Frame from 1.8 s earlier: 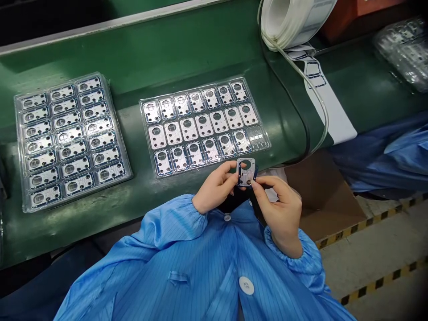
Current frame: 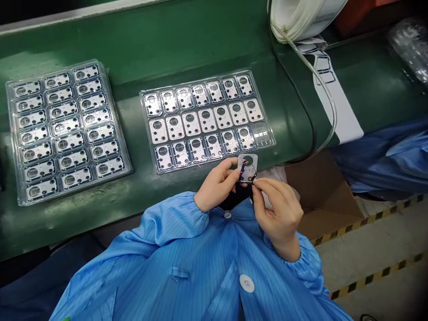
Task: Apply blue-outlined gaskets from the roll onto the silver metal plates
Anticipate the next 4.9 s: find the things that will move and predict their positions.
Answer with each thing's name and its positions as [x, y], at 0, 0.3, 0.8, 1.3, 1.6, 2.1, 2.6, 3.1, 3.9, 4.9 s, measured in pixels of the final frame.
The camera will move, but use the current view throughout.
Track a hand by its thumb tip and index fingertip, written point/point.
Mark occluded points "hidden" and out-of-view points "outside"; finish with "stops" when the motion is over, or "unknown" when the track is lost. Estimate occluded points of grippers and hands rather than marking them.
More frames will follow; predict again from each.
silver metal plate: [247, 169] [246, 166] [247, 168] [247, 169] [248, 170] [250, 172] [250, 174] [250, 174] [252, 173] [246, 194]
left hand: [246, 169]/[250, 164] [244, 167]/[247, 161] [244, 168]/[248, 163] [245, 169]/[249, 164] [245, 170]/[249, 164] [244, 172]/[250, 166] [248, 174]/[252, 169] [250, 173]/[252, 168] [253, 180]/[250, 168] [253, 177]/[252, 183]
right hand: [255, 189]/[251, 183] [253, 191]/[248, 179] [257, 189]/[251, 178] [259, 185]/[252, 174] [261, 184]/[256, 173] [267, 179]/[256, 175] [255, 174]/[252, 178] [258, 174]/[253, 179] [259, 173]/[255, 179] [255, 179]/[253, 191]

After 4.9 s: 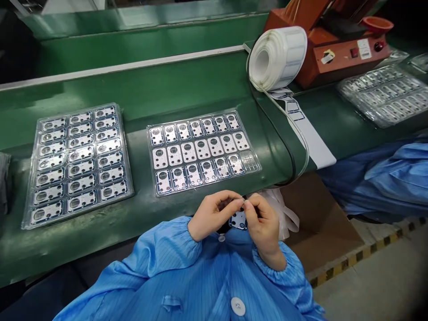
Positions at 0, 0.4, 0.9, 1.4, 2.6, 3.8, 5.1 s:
silver metal plate: [239, 216] [239, 167] [245, 158] [248, 161] stops
blue-outlined gasket: hidden hidden hidden hidden hidden [297, 200] [249, 198]
white gasket backing strip: [309, 135] [309, 135] [309, 135] [309, 135] [311, 171] [319, 167] [303, 138]
left hand: [242, 200]/[243, 205] [244, 155]/[241, 165] [247, 150]/[247, 149] [258, 214]/[260, 214] [278, 201]/[282, 195] [284, 201]/[286, 197] [163, 167]/[161, 159]
right hand: [245, 201]/[244, 213] [263, 200]/[253, 202] [295, 204]/[278, 206] [305, 161]/[302, 160] [293, 206]/[295, 200] [320, 214]/[313, 214] [256, 203]/[258, 202]

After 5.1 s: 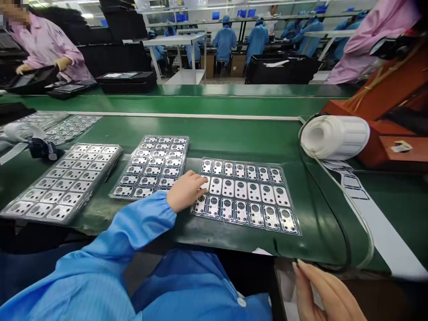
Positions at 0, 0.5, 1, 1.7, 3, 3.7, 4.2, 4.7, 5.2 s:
silver metal plate: [204, 184] [204, 183] [204, 183] [213, 200] [264, 243] stops
blue-outlined gasket: [284, 255] [280, 258] [278, 261] [276, 254] [267, 248] [267, 246] stops
left hand: [207, 190]/[207, 183] [206, 189]/[206, 176] [208, 190]/[208, 171] [217, 201]/[217, 193] [262, 241]/[266, 237] [260, 241]/[266, 237] [262, 240]/[267, 236] [263, 240]/[267, 236] [259, 240]/[265, 235]

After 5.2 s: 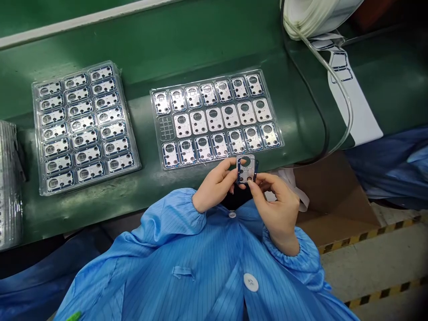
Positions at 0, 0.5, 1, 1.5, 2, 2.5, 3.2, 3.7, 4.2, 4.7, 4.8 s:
left hand: [241, 170]/[247, 162] [241, 170]/[247, 162] [243, 169]/[248, 163] [254, 180]/[248, 163] [247, 172]/[243, 161] [245, 173]/[244, 161] [244, 177]/[243, 160] [244, 178]/[243, 162] stops
right hand: [251, 182]/[253, 178] [252, 181]/[251, 178] [249, 181]/[249, 177] [253, 183]/[250, 176] [252, 191]/[247, 175] [253, 189]/[250, 177] [259, 185]/[251, 175] [260, 182]/[255, 174] [260, 179]/[258, 172] [253, 170]/[264, 154] [250, 169]/[254, 151]

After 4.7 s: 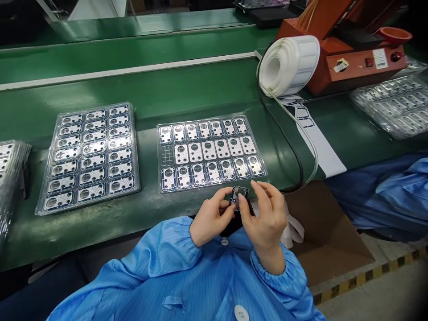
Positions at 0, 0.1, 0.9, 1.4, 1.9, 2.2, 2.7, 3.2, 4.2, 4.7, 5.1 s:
left hand: [236, 206]/[238, 192] [236, 206]/[238, 192] [235, 207]/[240, 197] [236, 206]/[240, 203] [237, 207]/[241, 205] [238, 208]/[242, 206] [237, 208]/[241, 205] [236, 207]/[239, 203] [240, 201]/[232, 199] [242, 204]/[234, 202] [244, 209]/[236, 208]
right hand: [242, 196]/[250, 182] [240, 195]/[242, 179] [243, 198]/[236, 193] [247, 204]/[242, 204] [248, 198]/[246, 197] [247, 193]/[246, 195] [245, 193]/[244, 195] [245, 192]/[249, 177] [241, 200]/[241, 210] [244, 196]/[247, 210] [246, 197]/[247, 207]

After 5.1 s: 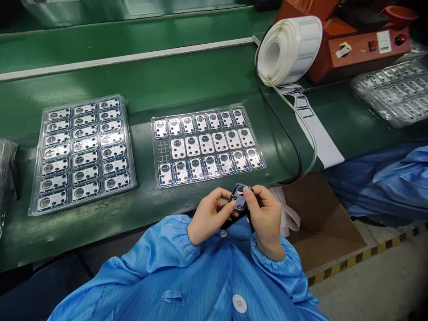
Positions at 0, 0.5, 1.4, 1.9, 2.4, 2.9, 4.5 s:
silver metal plate: [239, 197] [235, 205] [231, 209] [253, 220] [253, 236] [242, 227] [175, 143]
blue-outlined gasket: [239, 197] [235, 205] [231, 209] [253, 220] [253, 236] [242, 227] [175, 143]
left hand: [243, 203]/[235, 201] [235, 196]/[236, 193] [237, 189]/[233, 199] [254, 199]/[241, 209] [258, 214]/[241, 219] [249, 208]/[251, 214] [263, 208]/[257, 214]
right hand: [245, 190]/[245, 200] [239, 197]/[240, 206] [238, 195]/[239, 211] [259, 199]/[252, 215] [261, 212]/[250, 226] [250, 208]/[244, 219] unknown

